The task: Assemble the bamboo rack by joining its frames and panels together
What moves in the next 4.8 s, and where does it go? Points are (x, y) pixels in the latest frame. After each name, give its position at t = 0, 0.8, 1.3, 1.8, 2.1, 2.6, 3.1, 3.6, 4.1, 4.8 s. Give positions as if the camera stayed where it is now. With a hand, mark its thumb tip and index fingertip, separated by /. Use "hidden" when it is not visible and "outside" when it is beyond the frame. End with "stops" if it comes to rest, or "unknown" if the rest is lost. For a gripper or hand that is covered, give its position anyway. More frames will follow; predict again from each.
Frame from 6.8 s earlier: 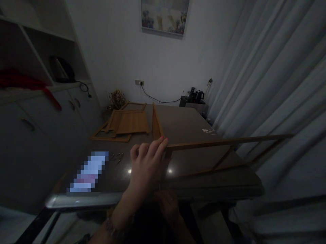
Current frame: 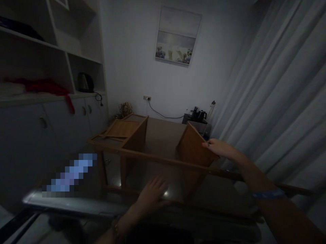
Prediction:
solid bamboo shelf panel: (195, 155) (193, 157) (196, 158) (196, 154) (194, 156) (193, 161) (191, 158) (193, 159) (190, 160) (192, 159)
left hand: (171, 203)/(172, 183) (173, 189)/(174, 173) (200, 139)/(205, 132) (208, 149)/(207, 143) (207, 148)/(206, 144) (206, 148)/(205, 145) (206, 149)/(203, 147) (201, 143)/(198, 152) (192, 139)/(197, 137) (173, 164)/(172, 160)
right hand: (203, 144)/(205, 151) (197, 148)/(199, 147) (194, 150)/(196, 149) (207, 144)/(205, 154) (250, 193)/(232, 189) (205, 193)/(200, 181) (203, 187)/(197, 181) (210, 190)/(212, 183) (195, 153)/(191, 137) (195, 153)/(189, 145)

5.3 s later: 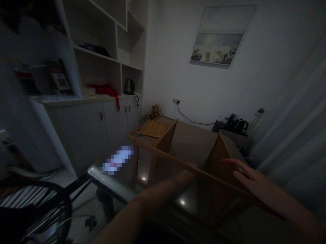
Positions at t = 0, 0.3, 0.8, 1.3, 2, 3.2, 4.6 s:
solid bamboo shelf panel: (225, 173) (225, 173) (228, 174) (233, 173) (236, 168) (233, 165) (235, 168)
right hand: (232, 170)/(223, 162) (231, 170)/(222, 163) (236, 171)/(224, 163) (238, 172)/(242, 149) (250, 158)/(244, 153) (249, 158)/(248, 163) (271, 218)/(262, 209)

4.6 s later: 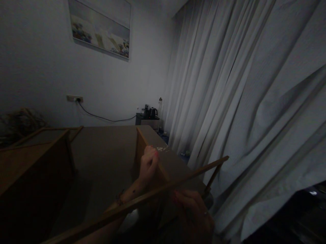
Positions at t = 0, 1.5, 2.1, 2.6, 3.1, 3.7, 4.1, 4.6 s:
solid bamboo shelf panel: (149, 168) (151, 163) (151, 164) (149, 162) (150, 167) (150, 168) (150, 164) (144, 163)
left hand: (157, 153)/(156, 165) (156, 153)/(157, 164) (156, 153)/(157, 164) (162, 179)/(168, 164) (163, 171)/(168, 166) (168, 187)/(164, 176) (170, 174)/(164, 177) (168, 189)/(165, 181)

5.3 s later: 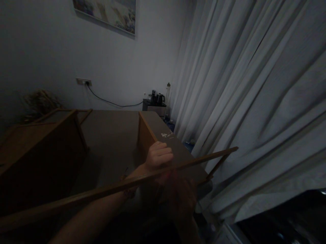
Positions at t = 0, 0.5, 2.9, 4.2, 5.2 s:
right hand: (175, 185)/(169, 173) (176, 187)/(170, 173) (184, 185)/(180, 184) (176, 188)/(170, 182) (183, 201)/(173, 194)

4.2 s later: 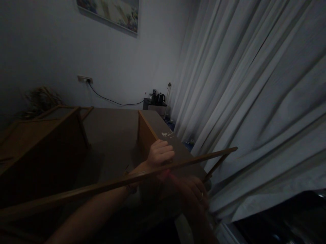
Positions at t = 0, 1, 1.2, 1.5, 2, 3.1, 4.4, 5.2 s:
left hand: (178, 159)/(180, 149) (173, 170)/(171, 162) (174, 168)/(172, 161) (172, 169)/(170, 162) (172, 168)/(165, 164) (170, 167)/(167, 165) (171, 167)/(169, 165) unknown
right hand: (177, 184)/(171, 179) (184, 197)/(174, 190) (180, 196)/(174, 192) (186, 188)/(184, 185) (190, 185)/(183, 180) (180, 198)/(175, 191) (181, 198)/(174, 190) (184, 192)/(180, 182)

